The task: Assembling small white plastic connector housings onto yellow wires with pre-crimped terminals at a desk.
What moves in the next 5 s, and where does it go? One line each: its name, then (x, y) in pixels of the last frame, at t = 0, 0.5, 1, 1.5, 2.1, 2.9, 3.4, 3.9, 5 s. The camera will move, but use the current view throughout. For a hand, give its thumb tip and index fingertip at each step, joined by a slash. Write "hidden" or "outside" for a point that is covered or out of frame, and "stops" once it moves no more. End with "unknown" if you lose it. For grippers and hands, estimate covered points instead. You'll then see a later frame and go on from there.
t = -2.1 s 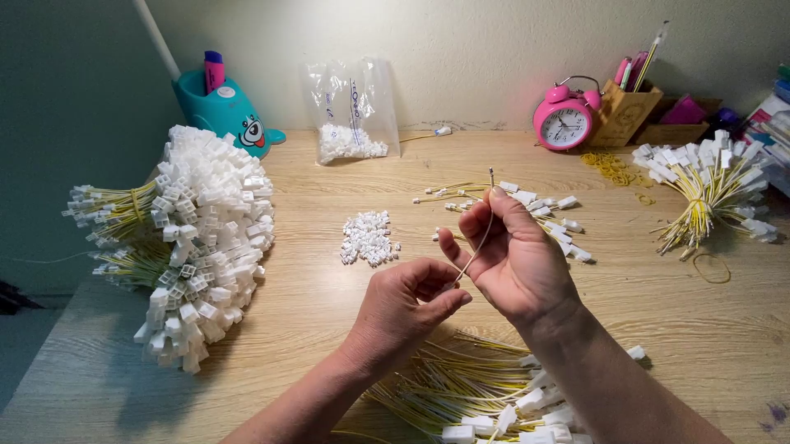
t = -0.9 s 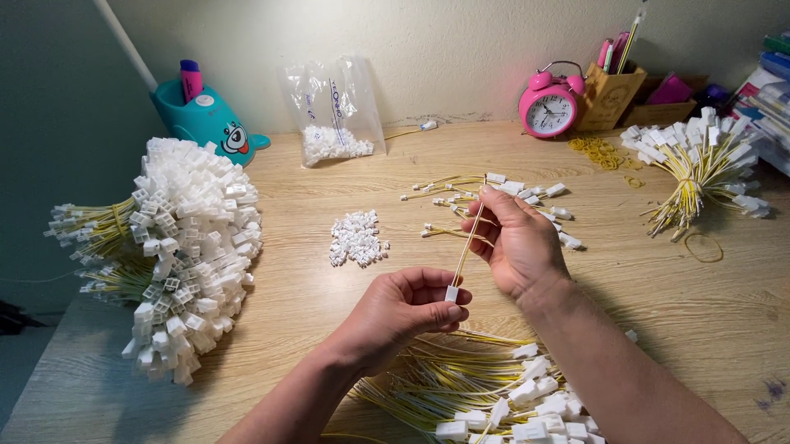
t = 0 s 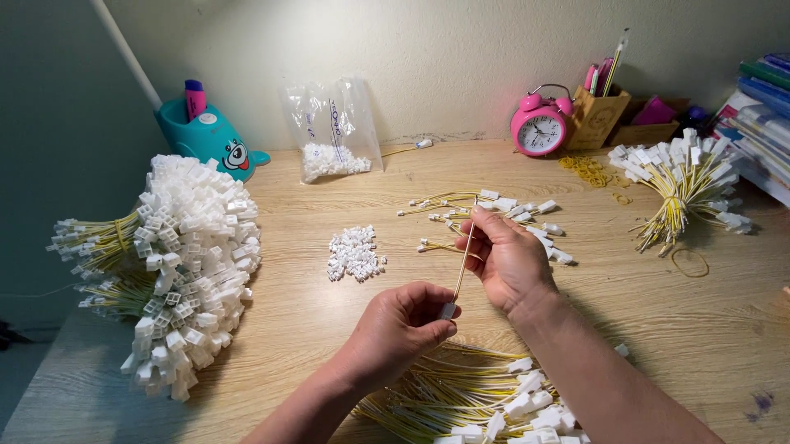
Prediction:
yellow and white wire pair with white connector: (465, 257) (466, 256) (466, 262) (462, 265) (451, 277) (417, 259) (430, 245) (425, 257) (416, 264)
small white connector housing: hidden hidden hidden (412, 318) (412, 318) (412, 318) hidden hidden (401, 258)
left hand: (455, 330)/(457, 302) (456, 329)/(457, 305) (458, 334)/(462, 309) (414, 270)/(420, 256) (398, 249)/(403, 241) (405, 256)/(405, 253) (408, 316)/(419, 307) (398, 265)/(404, 261) (391, 253)/(403, 257)
right hand: (475, 210)/(474, 217) (474, 207)/(474, 214) (474, 208)/(472, 215) (463, 213)/(463, 220) (440, 225)/(437, 239) (420, 262)/(424, 265) (434, 249)/(438, 253) (432, 261)/(433, 267) (428, 269)/(428, 277)

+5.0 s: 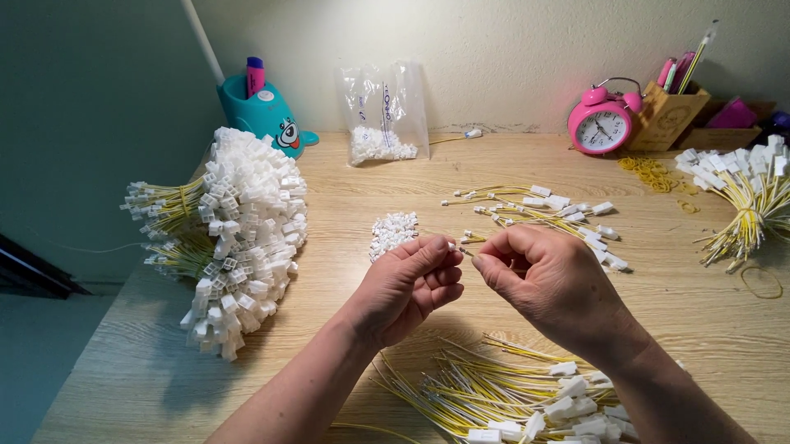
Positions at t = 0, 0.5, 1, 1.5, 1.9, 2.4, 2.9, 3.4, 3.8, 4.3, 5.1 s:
yellow and white wire pair with white connector: (469, 254) (468, 256) (471, 256) (470, 257) (466, 261) (465, 258) (466, 259) (489, 278) (470, 246) (465, 251) (463, 257)
left hand: (440, 241)/(451, 246) (441, 240)/(452, 250) (445, 239)/(448, 248) (461, 251)/(463, 254) (458, 251)/(460, 255) (447, 246)/(448, 252) (450, 247)/(451, 253) (453, 246)/(455, 246) (436, 235)/(441, 234) (435, 231)/(443, 235) (447, 246)/(443, 236)

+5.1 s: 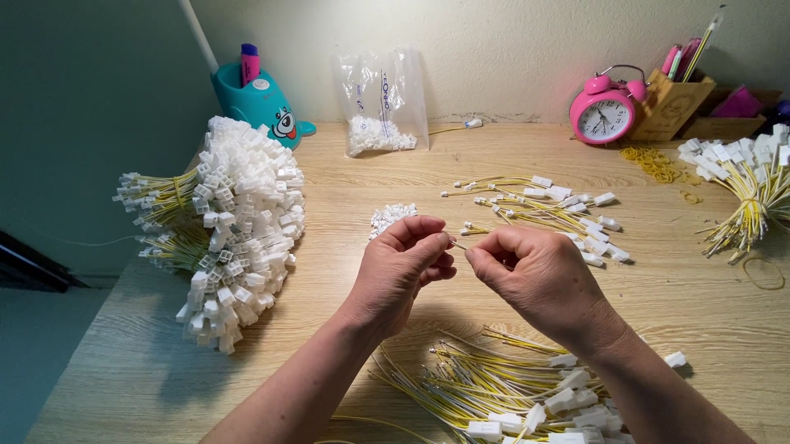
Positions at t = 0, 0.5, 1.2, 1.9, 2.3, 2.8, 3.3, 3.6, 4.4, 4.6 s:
yellow and white wire pair with white connector: (463, 248) (468, 242) (464, 245) (472, 243) (466, 239) (462, 232) (472, 230) (482, 230) (510, 310) (517, 323)
left hand: (447, 237)/(442, 227) (442, 231)/(439, 225) (454, 237)/(456, 238) (440, 228)/(441, 234) (416, 215)/(418, 219) (403, 209)/(405, 224) (407, 216)/(408, 223) (416, 217)/(417, 226) (459, 284)/(455, 282) (481, 308)/(476, 305)
right hand: (472, 251)/(472, 264) (476, 248)/(476, 254) (474, 251)/(475, 255) (479, 240)/(478, 252) (481, 254)/(476, 257) (518, 249)/(501, 256) (533, 229)/(514, 240) (554, 223)/(537, 231) (519, 319)/(520, 327) (518, 329)/(524, 330)

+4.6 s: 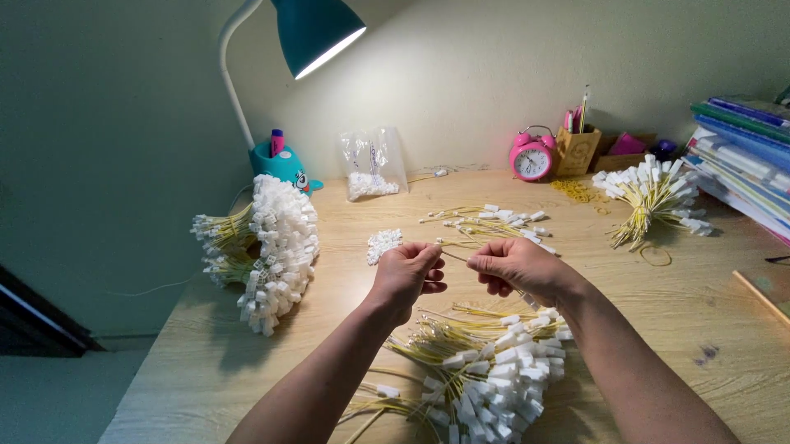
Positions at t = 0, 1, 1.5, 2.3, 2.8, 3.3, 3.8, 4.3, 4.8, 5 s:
yellow and white wire pair with white connector: (468, 261) (464, 256) (446, 253) (444, 251) (442, 257) (444, 258) (451, 256) (452, 244) stops
left hand: (443, 251)/(442, 254) (451, 251)/(451, 257) (438, 248)/(439, 250) (436, 248)/(438, 257) (435, 252)/(434, 258) (437, 254)/(435, 260) (419, 246)/(418, 248) (403, 237)/(404, 243) stops
right hand: (468, 263)/(474, 268) (468, 253)/(473, 260) (449, 252)/(455, 259) (447, 259)/(451, 261) (446, 263)/(445, 263) (450, 265)/(448, 266) (466, 271)/(461, 264) (490, 244)/(481, 247) (496, 224)/(485, 240) (490, 224)/(486, 244)

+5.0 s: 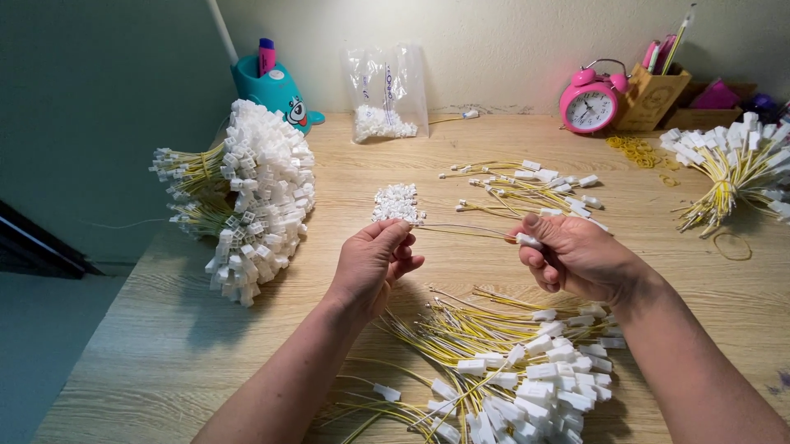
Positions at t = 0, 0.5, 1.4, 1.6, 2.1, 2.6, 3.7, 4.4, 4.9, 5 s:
yellow and white wire pair with white connector: (472, 229) (469, 247) (464, 247) (457, 246) (447, 248) (443, 246) (457, 231) (455, 243) stops
left hand: (411, 225)/(408, 226) (422, 237)/(420, 239) (425, 242)/(424, 246) (429, 244)/(428, 248) (432, 244)/(432, 247) (435, 241)/(438, 243) (432, 234)/(440, 231) (439, 241)/(445, 233) stops
right hand: (526, 212)/(517, 238) (506, 238)/(515, 265) (483, 253)/(475, 261) (474, 243)/(469, 253) (450, 250)/(454, 254) (445, 246)/(450, 251) (464, 235)/(462, 237) (461, 244)/(459, 249) (464, 252)/(464, 257) (464, 252)/(465, 258)

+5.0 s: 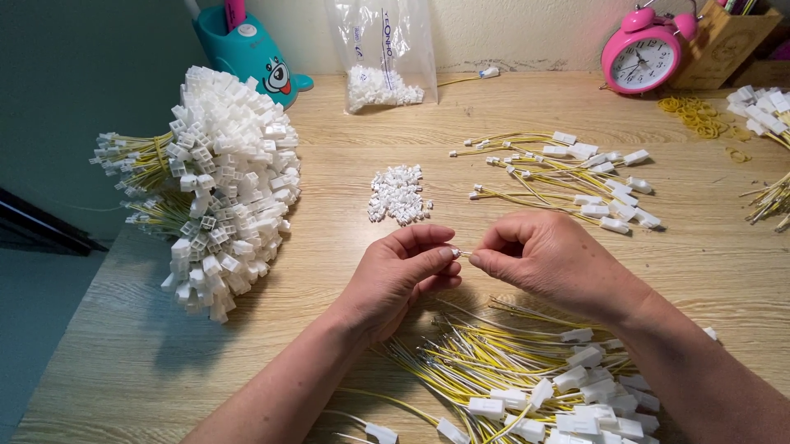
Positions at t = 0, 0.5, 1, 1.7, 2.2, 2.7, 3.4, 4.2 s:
yellow and white wire pair with white connector: (467, 254) (466, 257) (466, 261) (465, 254) (465, 255) (465, 256) (467, 198) (450, 165)
small white connector housing: (456, 252) (456, 255) (456, 258) (454, 252) (455, 254) (455, 254) (456, 197) (441, 166)
left hand: (451, 251)/(451, 236) (452, 254)/(452, 237) (451, 255)/(453, 240) (447, 252)/(449, 236) (449, 253)/(451, 237) (448, 253)/(449, 236) (452, 196)/(451, 183) (435, 163)/(437, 149)
right hand: (477, 261)/(479, 268) (477, 264)/(476, 273) (475, 264)/(476, 272) (476, 259)/(480, 266) (473, 260)/(479, 268) (474, 261)/(479, 270) (474, 202)/(482, 210) (463, 172)/(462, 179)

